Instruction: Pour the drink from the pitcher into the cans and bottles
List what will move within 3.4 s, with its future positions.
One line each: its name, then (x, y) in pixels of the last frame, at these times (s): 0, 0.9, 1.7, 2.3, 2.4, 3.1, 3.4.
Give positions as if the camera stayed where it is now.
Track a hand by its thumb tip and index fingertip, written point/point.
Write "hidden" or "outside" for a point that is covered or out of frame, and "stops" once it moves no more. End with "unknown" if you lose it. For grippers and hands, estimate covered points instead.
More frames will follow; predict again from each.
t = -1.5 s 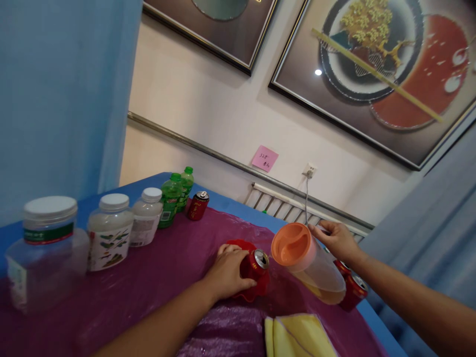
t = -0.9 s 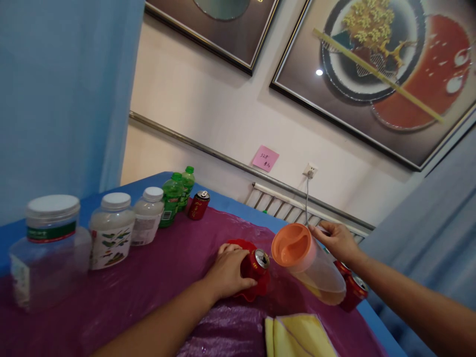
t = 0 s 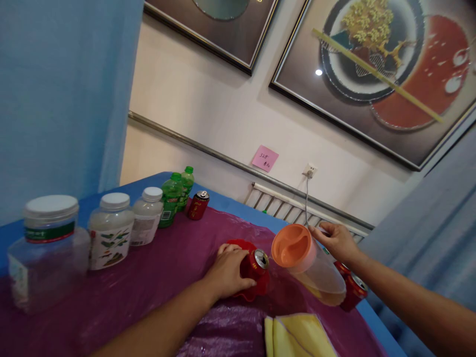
clear pitcher with orange lid: (309, 265) (305, 266) (297, 250) (301, 246) stops
red can with silver top: (254, 267) (254, 267) (251, 256) (259, 251) (262, 251) (330, 284) (367, 304)
left hand: (255, 288)/(252, 259) (255, 289)/(253, 260) (251, 269)/(248, 248) (253, 262)/(248, 243) (255, 262)/(250, 243) (255, 263)/(254, 245) (251, 257)/(250, 244)
right hand: (309, 228)/(328, 240) (307, 229)/(326, 242) (323, 236)/(324, 250) (322, 264)/(325, 256) (294, 275)/(297, 261) (322, 280)/(327, 267) (361, 294)/(370, 294)

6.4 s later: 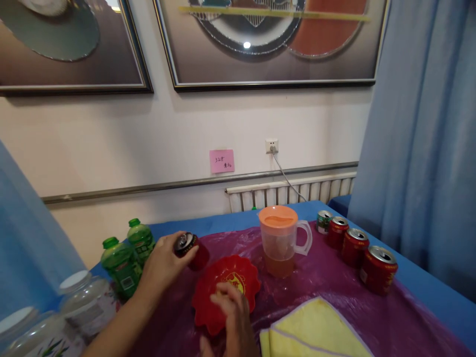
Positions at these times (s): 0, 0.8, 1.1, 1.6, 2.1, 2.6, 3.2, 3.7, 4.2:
clear pitcher with orange lid: (279, 241) (279, 241) (279, 241) (279, 241) (276, 243) (271, 246) (262, 251) (254, 256) (255, 257)
red can with black rim: (192, 252) (222, 300) (212, 270) (214, 280) (213, 281) (215, 284) (215, 288) stops
left hand: (193, 247)/(186, 235) (217, 323)/(226, 268) (215, 275)/(210, 253) (220, 285)/(210, 263) (221, 288)/(213, 266) (222, 293)/(215, 268) (224, 298)/(217, 269) (225, 300)/(218, 270) (224, 303)/(218, 271)
right hand: (215, 326)/(222, 291) (215, 322)/(238, 275) (227, 307)/(239, 270) (238, 327)/(239, 291) (298, 225)/(301, 238) unknown

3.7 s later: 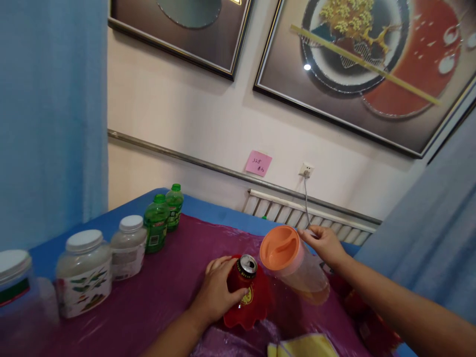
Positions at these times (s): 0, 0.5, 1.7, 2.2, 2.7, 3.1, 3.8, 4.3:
left hand: (243, 291)/(241, 260) (243, 294)/(242, 262) (243, 297)/(243, 264) stops

